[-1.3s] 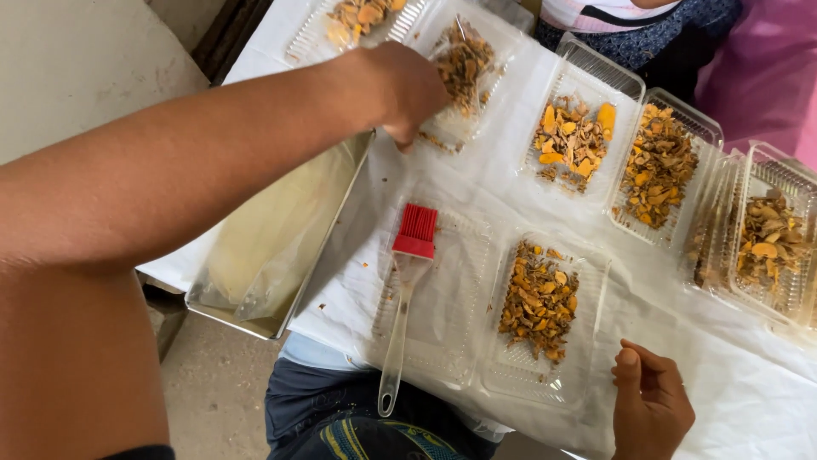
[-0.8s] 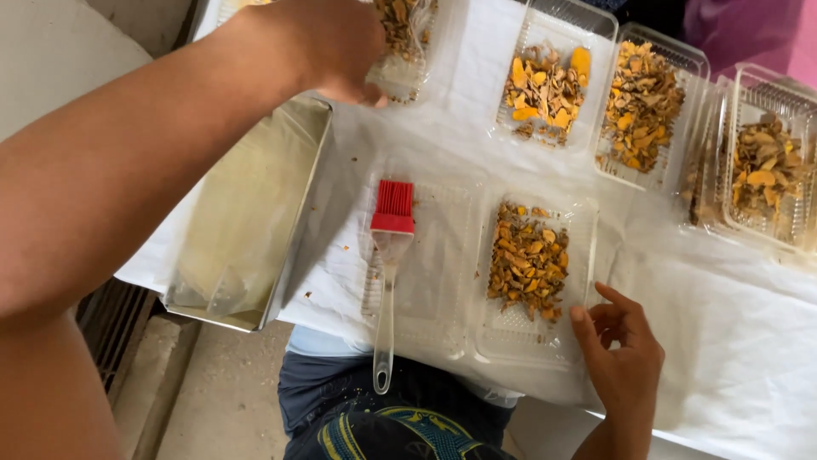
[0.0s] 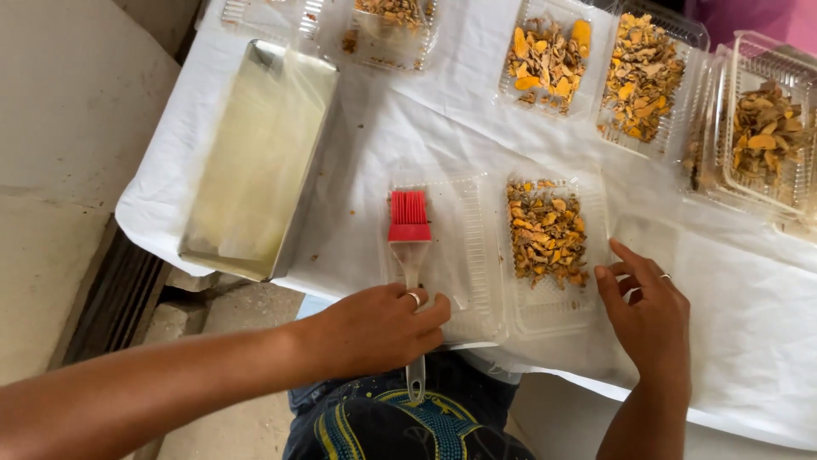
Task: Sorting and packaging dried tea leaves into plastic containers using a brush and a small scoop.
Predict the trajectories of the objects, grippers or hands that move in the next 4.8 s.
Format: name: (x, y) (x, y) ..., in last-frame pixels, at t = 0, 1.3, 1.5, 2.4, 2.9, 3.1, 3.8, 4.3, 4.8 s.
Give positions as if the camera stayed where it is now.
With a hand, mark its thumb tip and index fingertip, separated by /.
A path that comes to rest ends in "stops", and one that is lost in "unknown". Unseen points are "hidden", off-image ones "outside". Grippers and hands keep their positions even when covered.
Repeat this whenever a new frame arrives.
red silicone brush with clear handle: (411, 275) (521, 65) (514, 74) stops
open clear clamshell container of dried orange pieces: (498, 258) (549, 312) (543, 291) (509, 240) (506, 232) stops
small clear plastic bag: hidden hidden hidden (239, 175) (616, 276) (548, 287) (572, 284) (571, 295) (542, 316)
left hand: (421, 324)/(421, 327) (453, 64)/(497, 56) (333, 72)/(351, 71) (167, 158)/(171, 145) (561, 327)/(563, 316) (503, 340)/(561, 309) (559, 299)/(545, 302) (556, 302)/(548, 283) (517, 304)/(540, 281)
right hand: (601, 274)/(610, 245) (548, 202)/(518, 190) (499, 205)/(466, 191) (438, 319)/(439, 302) (653, 291)/(774, 159) (572, 303)/(628, 200) (504, 321)/(615, 223) (513, 346)/(644, 270) (493, 323)/(576, 312)

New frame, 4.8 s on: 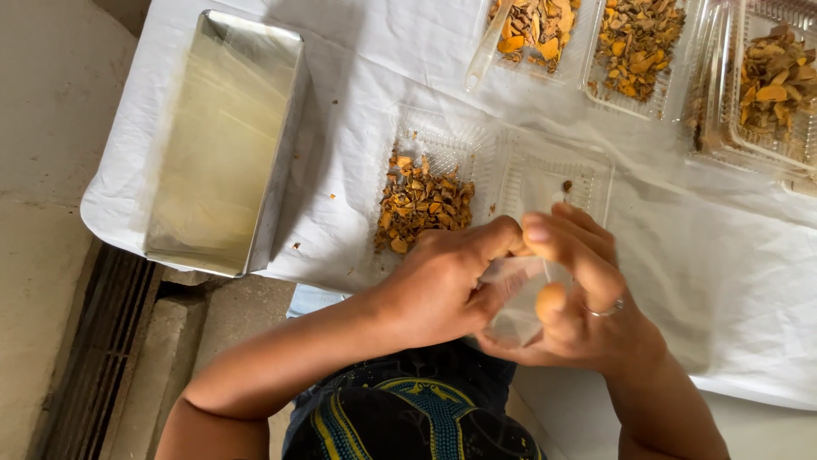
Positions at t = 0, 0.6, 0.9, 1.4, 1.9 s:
small clear plastic bag: (526, 294) (552, 247) (529, 259) (535, 252) (541, 249)
left hand: (501, 282)/(524, 256) (518, 259)/(486, 247) (482, 269)/(532, 266) (501, 263)/(539, 208) (534, 262)/(562, 243)
right hand: (476, 304)/(555, 290) (488, 290)/(599, 167) (461, 285)/(573, 198) (488, 273)/(565, 196) (496, 267)/(539, 183)

